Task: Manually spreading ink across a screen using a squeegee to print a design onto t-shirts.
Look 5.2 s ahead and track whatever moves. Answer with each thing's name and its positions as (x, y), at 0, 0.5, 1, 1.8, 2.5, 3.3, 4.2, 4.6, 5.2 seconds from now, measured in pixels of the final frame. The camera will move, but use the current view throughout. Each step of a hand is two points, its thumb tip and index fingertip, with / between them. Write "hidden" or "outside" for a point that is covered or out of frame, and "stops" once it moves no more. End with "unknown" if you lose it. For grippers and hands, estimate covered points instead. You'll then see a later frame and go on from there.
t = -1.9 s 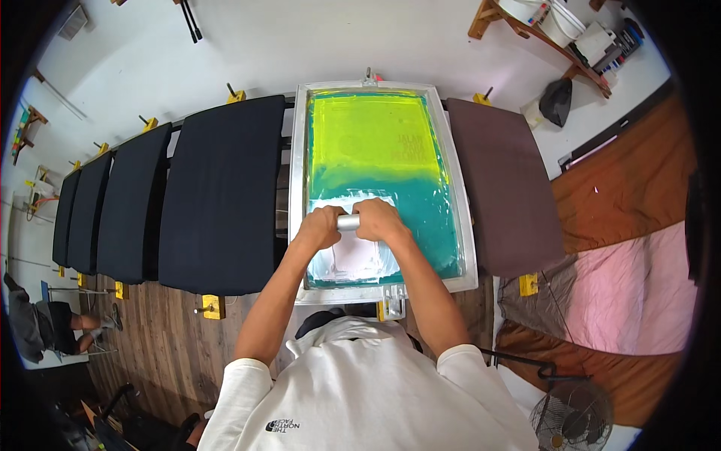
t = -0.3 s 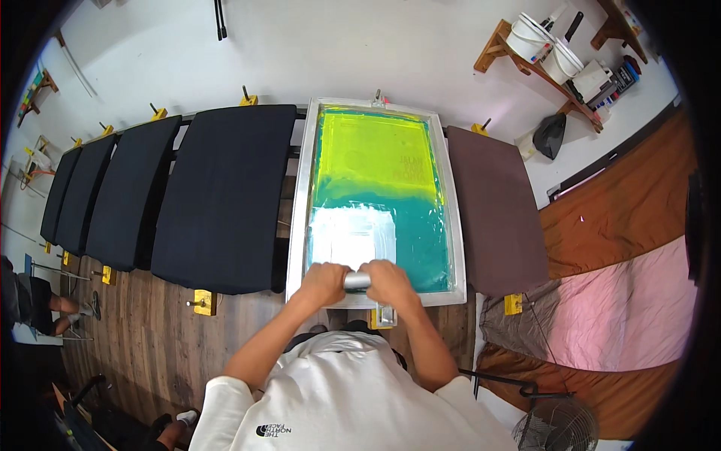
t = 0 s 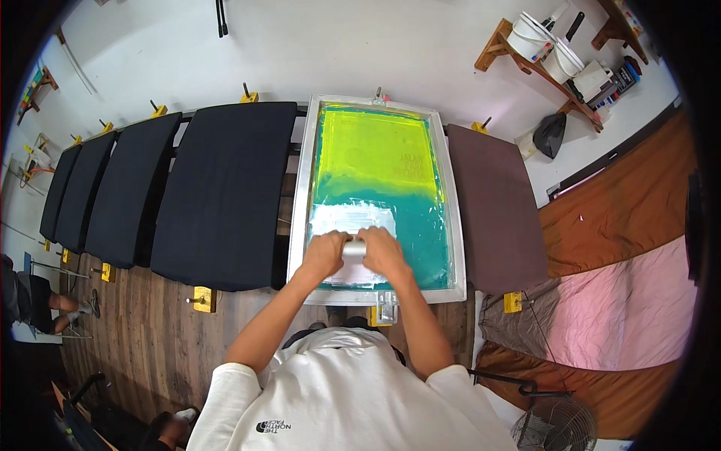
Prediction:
aluminium squeegee with amber blade: (354, 249) (357, 234) (354, 222) (359, 260) (359, 229) (354, 238) (356, 226) (355, 239) (355, 261)
left hand: (337, 254)/(347, 241) (337, 239)/(346, 229) (336, 225)/(343, 220) (338, 265)/(344, 257) (339, 244)/(341, 235) (336, 240)/(349, 230) (336, 231)/(347, 221) (335, 243)/(350, 232) (336, 265)/(347, 255)
right hand: (369, 252)/(361, 241) (371, 240)/(362, 230) (369, 230)/(359, 220) (373, 271)/(363, 256) (378, 247)/(368, 233) (370, 243)/(363, 233) (370, 234)/(361, 222) (371, 247)/(361, 234) (371, 270)/(361, 256)

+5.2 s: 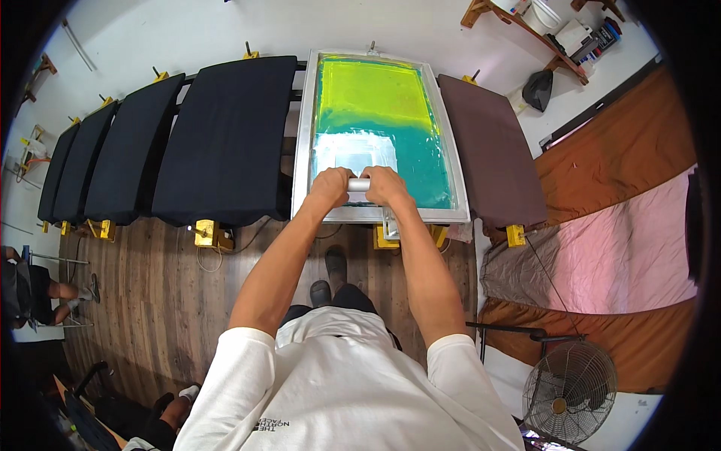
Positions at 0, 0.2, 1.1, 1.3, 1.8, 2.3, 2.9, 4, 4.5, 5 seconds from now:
aluminium squeegee with amber blade: (358, 185) (359, 190) (353, 220) stops
left hand: (339, 191)/(350, 182) (341, 196)/(351, 187) (334, 240)/(353, 203) (339, 239)/(352, 203) (291, 196)/(283, 191) (294, 195)/(290, 190) (291, 190)/(290, 184) (294, 187)/(289, 178) (286, 184)/(285, 180) (272, 184)/(268, 175)
right hand: (374, 193)/(364, 181) (375, 198)/(366, 186) (373, 236)/(361, 206) (378, 239)/(375, 208) (457, 208)/(457, 199) (457, 204)/(451, 200) (465, 197)/(456, 198) (475, 196)/(464, 195) (471, 202)/(463, 198) (466, 209)/(459, 203)

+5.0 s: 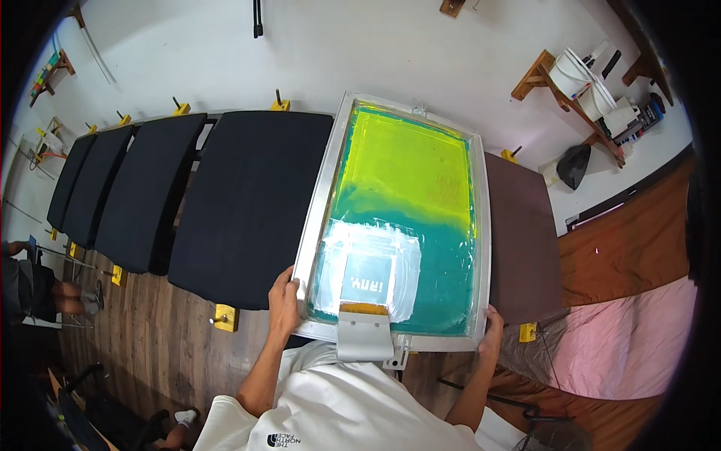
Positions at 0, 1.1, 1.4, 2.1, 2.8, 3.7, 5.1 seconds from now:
aluminium squeegee with amber blade: (364, 333) (364, 333) (364, 333) (364, 333) (364, 333) (364, 333) (201, 289)
aluminium-framed green and yellow printing screen: (400, 220) (258, 201) (262, 201) (259, 193) (266, 193) (265, 199) (247, 198)
left hand: (294, 284)/(291, 268) (159, 258)/(167, 243) (161, 257)/(170, 242) (161, 244)/(168, 235) (172, 247)/(178, 237) (170, 250)/(181, 245) (181, 271)/(174, 247)
right hand: (484, 312)/(479, 302) (364, 307)/(351, 296) (349, 310)/(349, 295) (340, 283)/(344, 275) (348, 288)/(348, 278) (345, 290)/(346, 277) (214, 310)/(217, 277)

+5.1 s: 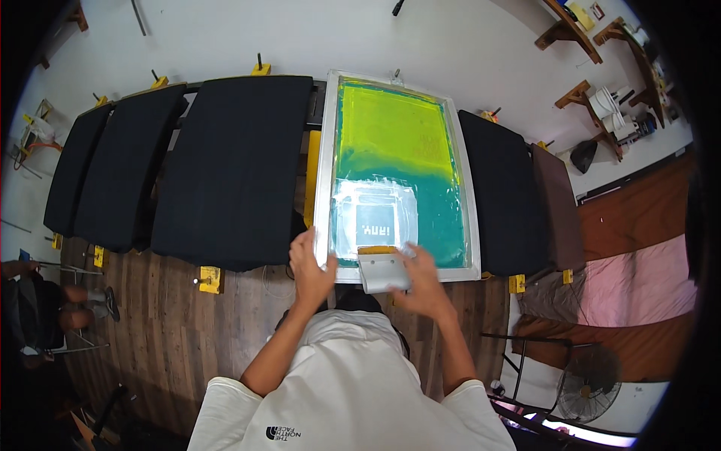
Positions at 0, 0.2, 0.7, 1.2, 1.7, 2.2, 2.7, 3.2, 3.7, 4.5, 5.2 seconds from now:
aluminium squeegee with amber blade: (382, 269) (379, 272) (391, 261) (377, 204) (398, 222) (385, 228) (399, 224) (405, 219) (396, 212) (386, 228) (392, 231)
left hand: (329, 257)/(314, 231) (375, 299)/(381, 260) (363, 274)/(371, 263) (347, 218)/(356, 212) (367, 247)/(373, 239) (343, 262)/(363, 234) (372, 249)/(381, 230) (373, 237)/(385, 230) (363, 235)/(378, 216) (356, 260)/(375, 232) (357, 262)/(373, 238)
right hand: (393, 288)/(398, 253) (385, 297)/(381, 261) (398, 270)/(388, 258) (378, 222)/(372, 213) (400, 244)/(391, 237) (379, 251)/(371, 238) (399, 258)/(387, 236) (405, 240)/(398, 226) (393, 241)/(384, 219) (390, 249)/(382, 235) (394, 262)/(384, 242)

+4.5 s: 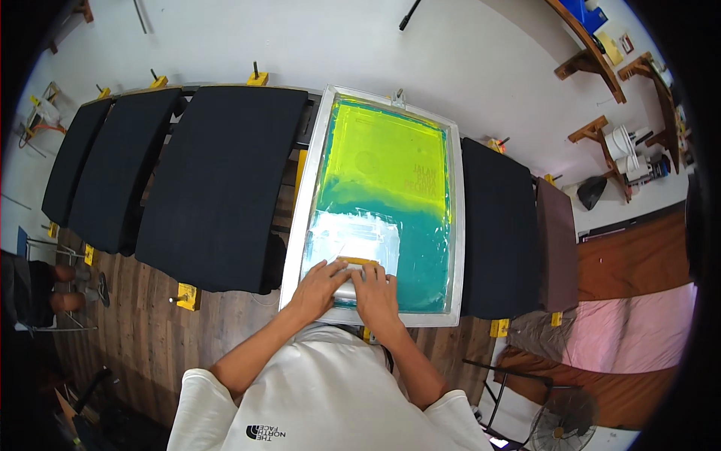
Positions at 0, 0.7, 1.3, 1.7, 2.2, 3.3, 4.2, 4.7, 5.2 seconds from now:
aluminium squeegee with amber blade: (351, 280) (352, 284) (350, 285) (355, 251) (353, 282) (349, 308) (352, 256) (353, 275) (349, 306)
left hand: (328, 293)/(350, 268) (329, 296)/(348, 274) (326, 298)/(344, 273) (338, 254)/(351, 244) (333, 283)/(349, 270) (327, 319)/(345, 298) (336, 258)/(351, 246) (337, 278)/(353, 264) (329, 310)/(347, 291)
right hand: (364, 287)/(358, 272) (367, 299)/(360, 279) (365, 300)/(357, 277) (369, 256)/(362, 244) (370, 287)/(361, 272) (364, 318)/(355, 299) (367, 260)/(361, 247) (370, 280)/(362, 267) (364, 308)/(356, 294)

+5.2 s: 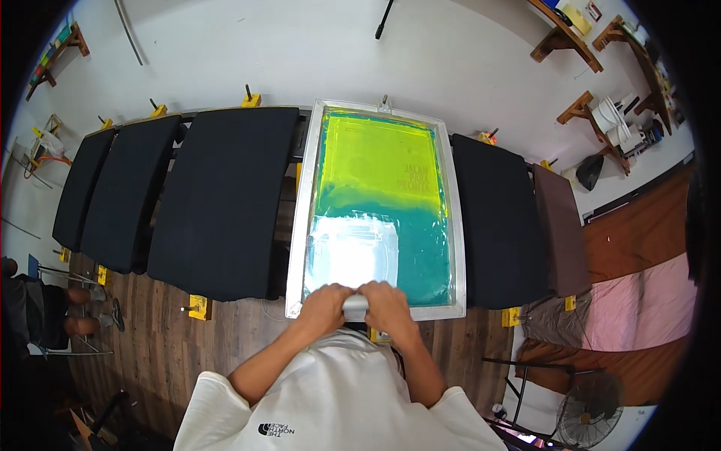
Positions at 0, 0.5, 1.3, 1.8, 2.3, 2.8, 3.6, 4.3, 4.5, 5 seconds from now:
aluminium squeegee with amber blade: (355, 304) (357, 300) (361, 288) (352, 302) (344, 254) (347, 258) (355, 275) (353, 273) (356, 303) (353, 284)
left hand: (336, 310)/(352, 290) (341, 307)/(352, 291) (343, 292)/(354, 282) (334, 311)/(349, 292) (329, 260)/(345, 244) (331, 266)/(347, 248) (334, 279)/(350, 264) (336, 275)/(351, 261) (338, 305)/(352, 289) (335, 293)/(349, 275)
right hand: (370, 306)/(362, 293) (371, 307)/(364, 289) (374, 293)/(365, 282) (368, 310)/(361, 286) (360, 260)/(356, 247) (365, 265)/(357, 250) (367, 280)/(363, 267) (367, 278)/(362, 261) (372, 307)/(363, 289) (368, 295)/(360, 273)

